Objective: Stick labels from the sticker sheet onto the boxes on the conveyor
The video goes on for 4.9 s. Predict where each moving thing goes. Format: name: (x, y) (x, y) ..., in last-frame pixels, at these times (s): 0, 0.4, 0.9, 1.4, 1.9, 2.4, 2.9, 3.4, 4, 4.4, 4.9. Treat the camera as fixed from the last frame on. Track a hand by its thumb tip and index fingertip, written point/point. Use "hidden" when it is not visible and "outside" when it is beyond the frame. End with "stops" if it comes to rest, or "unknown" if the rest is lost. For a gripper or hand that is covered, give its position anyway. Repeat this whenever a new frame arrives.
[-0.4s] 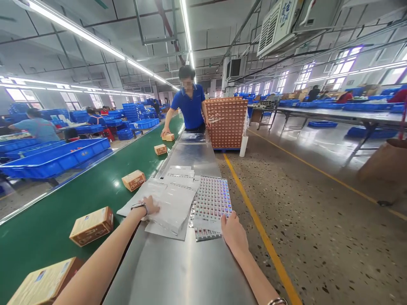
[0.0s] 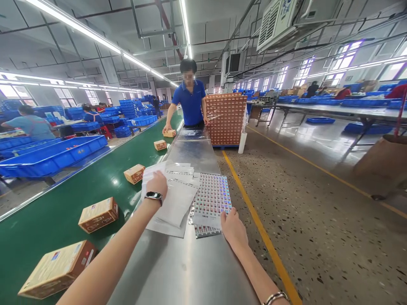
holographic sticker sheet: (212, 199) (211, 198) (210, 198) (214, 199) (221, 202) outside hidden hidden hidden hidden hidden
white backing sheets: (169, 197) (165, 198) (159, 196) (172, 201) stops
left hand: (169, 186)/(165, 179) (189, 201)/(186, 191) (183, 194)/(180, 185) (204, 195)/(200, 188) (177, 247)/(182, 256) unknown
right hand: (222, 214)/(226, 211) (221, 213)/(225, 210) (219, 213)/(223, 210) (224, 211)/(226, 208) (227, 200)/(229, 210) unknown

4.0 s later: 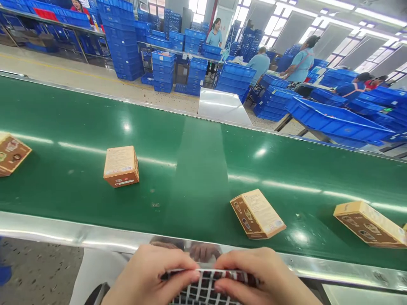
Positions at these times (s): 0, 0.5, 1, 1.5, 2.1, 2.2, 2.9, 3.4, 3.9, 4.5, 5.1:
holographic sticker sheet: (205, 286) (192, 277) hidden hidden (103, 265) (98, 263) (94, 250) (91, 242) (86, 233) (77, 226) outside
tan and brown box: (258, 214) (258, 214) (255, 213) (163, 201) (174, 212) stops
tan and brown box: (121, 166) (121, 166) (121, 166) (121, 166) (121, 166) (121, 166) (121, 166) (121, 166) (121, 166) (121, 166) (41, 181)
left hand: (198, 269)/(198, 283) (179, 264)/(174, 274) unknown
right hand: (214, 279)/(215, 285) (198, 266)/(199, 277) (255, 221)/(268, 197) (159, 212)/(165, 198) (132, 245)/(122, 247) (124, 240)/(123, 238) (125, 232)/(117, 234) (169, 184)/(175, 193) (164, 182)/(171, 194) (170, 175)/(187, 177) (59, 179)/(72, 163)

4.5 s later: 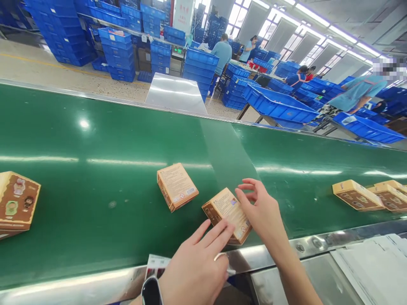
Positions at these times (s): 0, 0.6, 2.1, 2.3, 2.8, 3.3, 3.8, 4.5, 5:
holographic sticker sheet: (158, 268) outside outside outside outside hidden outside outside hidden
tan and brown box: (177, 186) (107, 230) (124, 234) stops
left hand: (231, 265)/(221, 271) outside outside/(82, 298) outside outside outside outside outside unknown
right hand: (235, 187)/(241, 183) (119, 222)/(122, 198) (101, 208)/(116, 214) (106, 201)/(135, 194) outside unknown

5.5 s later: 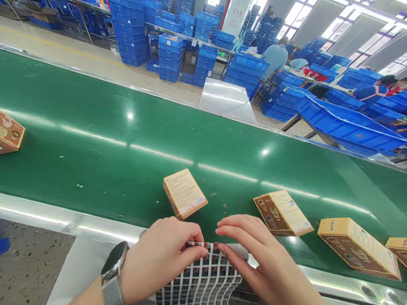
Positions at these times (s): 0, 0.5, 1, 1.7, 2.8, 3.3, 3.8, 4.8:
holographic sticker sheet: (202, 275) (173, 268) (168, 254) (172, 253) (68, 243) (66, 243) (54, 252) (19, 257)
left hand: (200, 251)/(196, 261) (169, 254)/(163, 257) (167, 246)/(161, 248) (165, 252)/(159, 256) (71, 228)/(84, 236) (65, 230)/(78, 239) (66, 236)/(77, 245) (24, 259)/(32, 264)
right hand: (228, 240)/(218, 238) (199, 203)/(199, 210) (180, 178)/(184, 186) (206, 176)/(219, 176) (94, 224)/(93, 239) (102, 227)/(93, 239) (91, 230)/(80, 242) unknown

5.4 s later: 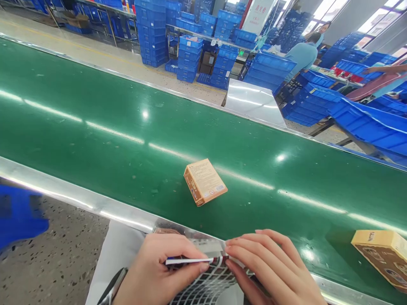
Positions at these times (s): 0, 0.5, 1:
holographic sticker sheet: (203, 275) (214, 269) (222, 261)
left hand: (208, 261)/(208, 274) (209, 263)/(212, 266) (236, 245)/(238, 247)
right hand: (239, 255)/(227, 256) (249, 208)/(246, 214) (243, 176)/(239, 183)

